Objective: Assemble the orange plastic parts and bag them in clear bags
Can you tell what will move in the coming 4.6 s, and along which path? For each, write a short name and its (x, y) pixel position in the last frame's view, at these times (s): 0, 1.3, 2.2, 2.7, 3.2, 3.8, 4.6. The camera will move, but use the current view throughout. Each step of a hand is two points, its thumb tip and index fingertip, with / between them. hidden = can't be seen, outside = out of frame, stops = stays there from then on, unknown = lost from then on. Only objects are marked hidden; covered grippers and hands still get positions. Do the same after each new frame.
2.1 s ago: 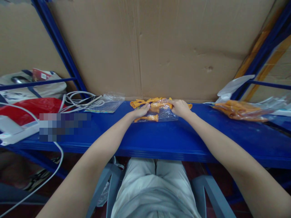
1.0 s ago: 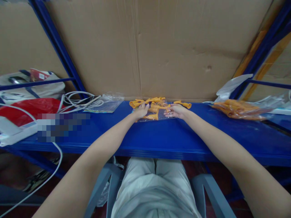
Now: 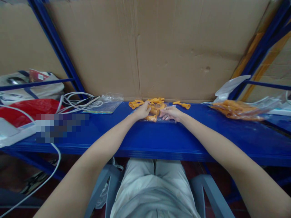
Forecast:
orange plastic horn: (182, 105) (182, 105) (181, 109) (171, 114) (161, 112) hidden hidden
left hand: (150, 108)/(151, 105) (152, 111)/(150, 114) (151, 110)/(150, 113) (151, 109)/(150, 109) (149, 104)/(150, 105) unknown
right hand: (160, 111)/(160, 112) (181, 107)/(182, 109) (182, 112)/(181, 111) (175, 116)/(175, 115) (167, 114)/(167, 115) (161, 112)/(158, 111) (173, 105)/(170, 106)

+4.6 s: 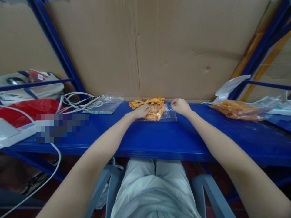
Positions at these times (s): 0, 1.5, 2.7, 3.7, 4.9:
orange plastic horn: hidden (182, 109) (170, 111) (161, 111) (164, 113)
right hand: (173, 105)/(170, 106) (180, 107)/(180, 109) (176, 111)/(174, 110) (164, 114)/(163, 115) (164, 110)/(167, 111)

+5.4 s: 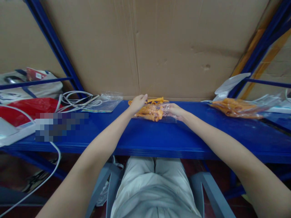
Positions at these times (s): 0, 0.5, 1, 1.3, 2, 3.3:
clear bag of orange parts: (154, 113) (151, 113) (152, 113) (155, 115) (155, 121) (158, 124)
left hand: (148, 95)/(148, 101) (139, 96)/(141, 100) (148, 106)/(148, 101) (154, 108)/(154, 109) (152, 107)/(152, 108) (149, 110)/(147, 108)
right hand: (158, 110)/(158, 108) (162, 110)/(164, 107) (164, 108)/(167, 109) (171, 104)/(171, 106) (166, 108)/(173, 114) (167, 111)/(166, 108)

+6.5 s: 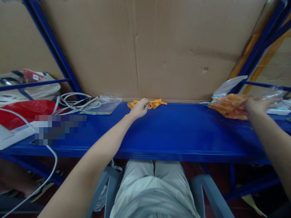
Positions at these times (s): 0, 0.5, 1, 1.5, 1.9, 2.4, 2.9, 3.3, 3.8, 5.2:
clear bag with green header: (102, 106) (102, 106) (102, 106) (102, 106) (106, 105) (112, 105) (108, 109) (112, 107) (120, 107) (145, 110)
bunch of orange plastic parts: (149, 104) (149, 104) (149, 104) (149, 104) (147, 103) (147, 104) (150, 104) (154, 104) (170, 105) (181, 106)
left hand: (146, 106)/(151, 104) (147, 107)/(152, 105) (142, 109)/(145, 107) (124, 109)/(118, 105) (127, 109)/(121, 107) (132, 112)/(130, 109) (127, 109)/(124, 107) (131, 110)/(129, 108) (134, 111)/(135, 109) (149, 116)/(153, 114)

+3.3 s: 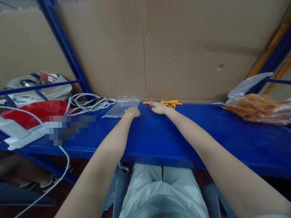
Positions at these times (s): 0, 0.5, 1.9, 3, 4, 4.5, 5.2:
clear bag with green header: (121, 108) (129, 107) (154, 111) (160, 112) (162, 106) (162, 111) (163, 112)
bunch of orange plastic parts: (165, 104) (182, 105) (200, 108) stops
left hand: (139, 110)/(137, 109) (141, 111)/(142, 110) (157, 117)/(161, 114) (156, 112)/(157, 115) (155, 114)/(156, 112) (159, 108)/(158, 111) (162, 116)/(167, 103)
right hand: (152, 108)/(149, 108) (168, 109)/(166, 108) (172, 111)/(170, 112) (171, 114)/(168, 108) (169, 106)/(170, 106) (161, 112)/(158, 110) (159, 123)/(155, 108)

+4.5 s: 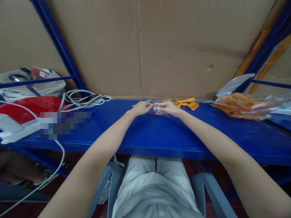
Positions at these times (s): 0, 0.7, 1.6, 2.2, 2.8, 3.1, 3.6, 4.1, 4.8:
clear bag with green header: (154, 107) (155, 108) (153, 109) (148, 109) (148, 108) (148, 109) (149, 108) (148, 109) (152, 106)
orange plastic horn: hidden (181, 103) (181, 103) (178, 97) (176, 91) (167, 91) (157, 104) (154, 108) (154, 108)
left hand: (153, 105)/(152, 108) (156, 113)/(160, 101) (150, 100)/(152, 101) (142, 101)/(144, 101) (143, 100)/(143, 101) (142, 101)/(143, 102) (150, 102)/(149, 104) (136, 103)/(136, 101) (141, 107)/(143, 105)
right hand: (154, 109)/(152, 107) (152, 119)/(149, 105) (156, 111)/(152, 105) unknown

